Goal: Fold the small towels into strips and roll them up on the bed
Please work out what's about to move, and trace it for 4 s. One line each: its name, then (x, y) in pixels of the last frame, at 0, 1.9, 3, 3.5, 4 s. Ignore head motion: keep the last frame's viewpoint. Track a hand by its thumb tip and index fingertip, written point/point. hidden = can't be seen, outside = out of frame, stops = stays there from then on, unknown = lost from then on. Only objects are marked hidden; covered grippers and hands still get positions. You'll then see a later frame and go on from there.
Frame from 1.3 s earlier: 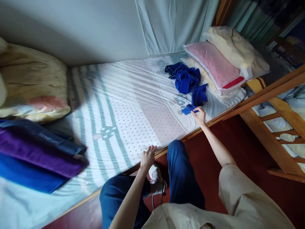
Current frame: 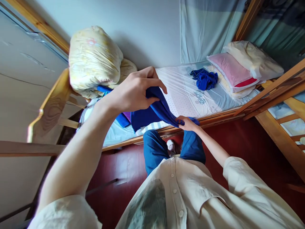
small blue towel: (153, 111) (164, 102) (168, 87) (172, 105) (172, 106)
right hand: (180, 124)/(175, 122) (230, 91)/(229, 89) (211, 85)/(209, 84) (205, 108)/(202, 108) (207, 110)/(203, 111)

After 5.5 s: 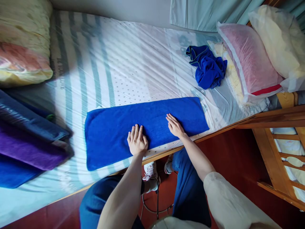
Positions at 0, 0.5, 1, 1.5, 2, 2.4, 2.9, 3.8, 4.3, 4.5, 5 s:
small blue towel: (149, 129) (152, 127) (161, 121) (164, 121) (165, 121) (164, 121) (156, 124) (142, 127) (144, 130) (143, 127) (146, 125)
left hand: (144, 135)/(142, 125) (143, 135)/(142, 125) (143, 135)/(142, 125) (101, 145)/(94, 136) (123, 123)/(116, 115) (113, 117)/(101, 111) (141, 129)/(137, 120) (142, 129)/(139, 119) unknown
right hand: (168, 123)/(163, 116) (194, 116)/(191, 109) (195, 115)/(194, 108) (195, 115)/(194, 108) (195, 115)/(194, 108) (194, 116)/(194, 108) (195, 115)/(194, 109) (175, 109)/(176, 101) (192, 100)/(195, 94) (191, 101)/(194, 94) (191, 108)/(193, 100)

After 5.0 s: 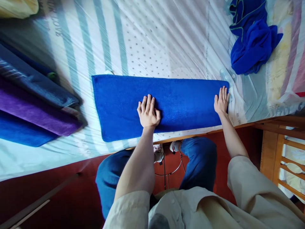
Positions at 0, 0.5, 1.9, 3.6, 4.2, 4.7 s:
small blue towel: (163, 106) (175, 105) (178, 103) (174, 110) (174, 108) (173, 107)
left hand: (158, 108)/(154, 96) (142, 115)/(142, 102) (119, 94)/(108, 78) (159, 136)/(163, 128) (175, 97)/(177, 89) (178, 81)/(180, 78)
right hand: (215, 95)/(219, 86) (217, 114)/(221, 105) (216, 92)/(220, 84) (175, 127)/(175, 131) (176, 127)/(175, 126) (176, 126)/(176, 125)

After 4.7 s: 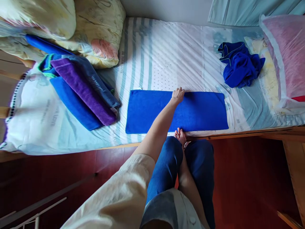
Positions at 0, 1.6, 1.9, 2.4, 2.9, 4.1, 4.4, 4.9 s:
small blue towel: (177, 111) (181, 112) (176, 115) (220, 99) (243, 121) (161, 64) (165, 99) (170, 107)
left hand: (181, 94)/(183, 93) (178, 72)/(184, 71) (171, 44)/(180, 42) unknown

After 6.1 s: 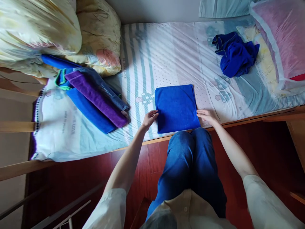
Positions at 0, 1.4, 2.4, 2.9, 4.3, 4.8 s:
left hand: (160, 112)/(158, 111) (155, 86)/(154, 86) (167, 95)/(163, 87) (173, 109)/(168, 100) (161, 130)/(159, 126) (159, 126)/(157, 124)
right hand: (195, 114)/(195, 111) (190, 83)/(192, 82) (181, 98)/(180, 89) (182, 108)/(182, 96) (198, 122)/(201, 122) (195, 121)/(200, 119)

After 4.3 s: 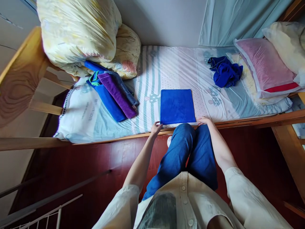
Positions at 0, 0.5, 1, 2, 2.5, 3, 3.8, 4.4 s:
left hand: (162, 125)/(160, 122) (160, 122)/(159, 120) (164, 122)/(162, 119) (161, 117)/(161, 117) stops
right hand: (193, 120)/(196, 121) (191, 119)/(195, 118) (191, 120)/(192, 118) (191, 115)/(194, 116) (191, 115)/(196, 117) (192, 114)/(196, 116) (191, 116)/(195, 117) (193, 117)/(194, 117)

